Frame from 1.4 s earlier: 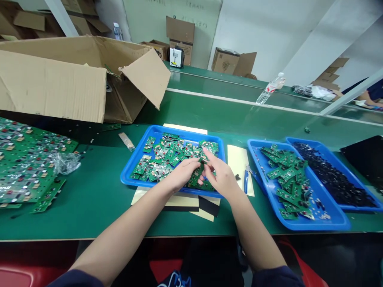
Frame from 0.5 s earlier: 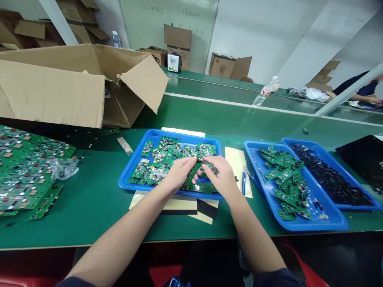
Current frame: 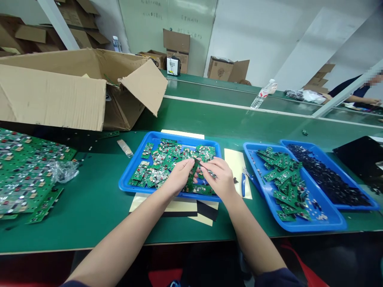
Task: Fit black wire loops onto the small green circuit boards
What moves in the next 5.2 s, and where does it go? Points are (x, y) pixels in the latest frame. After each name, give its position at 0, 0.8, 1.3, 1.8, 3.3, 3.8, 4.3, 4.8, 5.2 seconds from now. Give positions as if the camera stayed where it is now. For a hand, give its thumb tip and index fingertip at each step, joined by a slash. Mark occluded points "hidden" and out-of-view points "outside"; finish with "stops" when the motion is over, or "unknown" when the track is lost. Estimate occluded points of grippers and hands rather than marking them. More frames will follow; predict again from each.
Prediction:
small green circuit board: (193, 173) (193, 175) (193, 175) (194, 175) (195, 165) (199, 166) (200, 166) (204, 164) (204, 165)
black adhesive strip: (206, 169) (206, 167) (206, 167) (206, 168) (197, 159) (209, 161) (220, 178) (223, 186) (226, 188)
left hand: (198, 159)/(202, 164) (198, 163)/(205, 160) (199, 164)/(206, 161) (201, 162)/(206, 161) (197, 162)/(201, 171) (203, 170)/(209, 158) (194, 165)/(205, 156) (198, 167)/(204, 156) (204, 171)/(205, 160)
right hand: (203, 168)/(199, 167) (206, 167)/(200, 166) (205, 168)/(199, 167) (205, 167)/(199, 167) (227, 156)/(233, 141) (211, 164)/(210, 168) (213, 159)/(205, 164) (205, 169)/(205, 176) (206, 168)/(209, 174)

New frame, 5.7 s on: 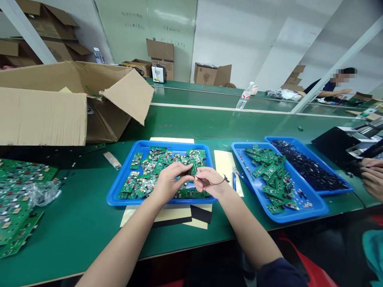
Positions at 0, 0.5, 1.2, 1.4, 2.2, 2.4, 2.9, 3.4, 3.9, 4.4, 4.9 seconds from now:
small green circuit board: (193, 170) (190, 178) (191, 179) (193, 179) (192, 172) (192, 172) (191, 172) (192, 171) (194, 175) (194, 173) (191, 178)
black adhesive strip: (217, 183) (196, 166) (201, 166) (204, 160) (201, 162) (199, 162) (206, 179) (210, 185) (216, 184) (197, 172) (194, 169)
left hand: (194, 177)/(195, 168) (192, 173)/(195, 168) (194, 175)/(197, 169) (196, 180)/(196, 173) (193, 176)/(195, 169) (192, 177)/(192, 169) (187, 174)/(193, 167) (187, 174)/(193, 165) (193, 180)/(200, 172) (194, 178)/(200, 174) (195, 174)/(197, 182)
right hand: (194, 175)/(198, 180) (194, 170)/(193, 165) (200, 166)/(196, 169) (205, 163)/(201, 157) (199, 170)/(199, 174) (201, 172)/(198, 176) (194, 173)/(195, 180) (193, 175)/(197, 182) (196, 178)/(199, 184) (191, 181)/(198, 185) (197, 170)/(199, 156)

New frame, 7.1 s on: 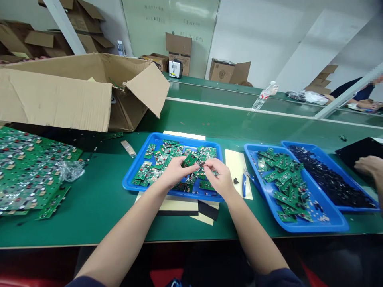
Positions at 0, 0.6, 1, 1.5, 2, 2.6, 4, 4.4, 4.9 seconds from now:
black adhesive strip: (204, 165) (204, 164) (209, 169) (203, 169) (204, 170) (205, 164) (207, 162) (211, 157) (208, 162)
small green circuit board: (190, 162) (193, 162) (193, 167) (193, 180) (193, 180) (193, 175) (196, 169) (198, 167) (199, 167)
left hand: (202, 168)/(193, 171) (204, 164)/(198, 168) (199, 162)/(201, 166) (199, 169)/(206, 172) (198, 172)/(205, 178) (199, 163)/(203, 168) (203, 169)/(210, 168) (203, 170)/(210, 163) (201, 168)/(205, 159)
right hand: (206, 167)/(201, 169) (204, 163)/(203, 165) (211, 165)/(208, 167) (203, 172)/(204, 177) (203, 173)/(204, 179) (204, 167)/(206, 158) (205, 166)/(204, 164) (214, 161)/(211, 165) (207, 167)/(205, 170)

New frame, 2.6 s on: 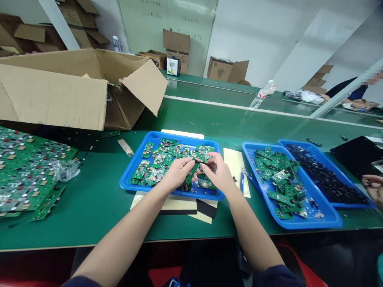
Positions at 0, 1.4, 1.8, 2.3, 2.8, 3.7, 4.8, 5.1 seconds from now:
black adhesive strip: (203, 163) (206, 160) (209, 156) (206, 161) (202, 163) (204, 163) (201, 160) (202, 161)
small green circuit board: (191, 175) (195, 168) (196, 166) (197, 166) (199, 166) (201, 163) (198, 168) (198, 169)
left hand: (197, 162)/(202, 167) (201, 168)/(208, 167) (201, 169)/(208, 162) (199, 167)/(204, 158) (195, 164)/(202, 157) (200, 169)/(203, 156) stops
right hand: (202, 166)/(204, 157) (203, 165)/(202, 163) (212, 160)/(209, 164) (205, 166)/(203, 169) (202, 167)/(202, 173) (203, 166)/(205, 175) (200, 166)/(202, 171) (202, 165)/(204, 170)

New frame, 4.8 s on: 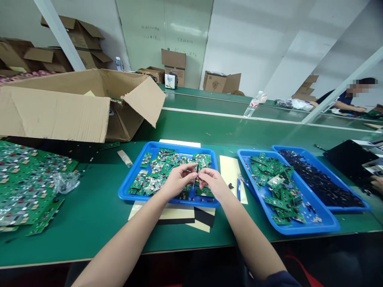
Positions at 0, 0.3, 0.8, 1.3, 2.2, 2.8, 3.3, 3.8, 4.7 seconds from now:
black adhesive strip: (198, 168) (199, 169) (200, 168) (206, 165) (203, 168) stops
left hand: (198, 175)/(199, 165) (199, 175)/(199, 167) (198, 174)/(200, 168) (199, 179)/(202, 169) (197, 179)/(203, 172) (191, 173)/(201, 165) (195, 175)/(204, 165) (197, 178)/(206, 169) (201, 172)/(205, 178)
right hand: (197, 174)/(199, 179) (199, 173)/(201, 178) (201, 170)/(202, 175) (212, 163)/(208, 163) (204, 173)/(204, 175) (200, 171)/(200, 177) (199, 173)/(201, 177) (198, 173)/(202, 178) (200, 170)/(203, 163)

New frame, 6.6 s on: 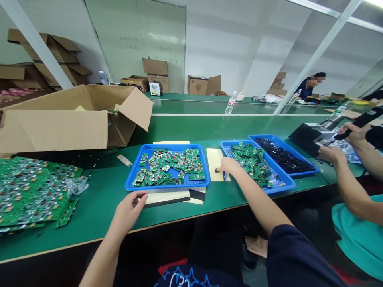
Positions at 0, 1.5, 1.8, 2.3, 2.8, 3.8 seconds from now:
black adhesive strip: hidden (169, 203) (170, 197) (242, 160) (192, 160) (196, 162)
small green circuit board: hidden hidden hidden hidden (168, 179) (177, 159)
left hand: (147, 196)/(147, 196) (148, 211)/(142, 202) (145, 210)/(148, 206) (141, 210)/(140, 201) (170, 182)/(170, 182) (179, 153)/(183, 154)
right hand: (218, 168)/(221, 167) (146, 210)/(145, 214) (177, 190)/(175, 192) (242, 147)/(245, 145) (190, 152)/(193, 149) (193, 153)/(194, 151)

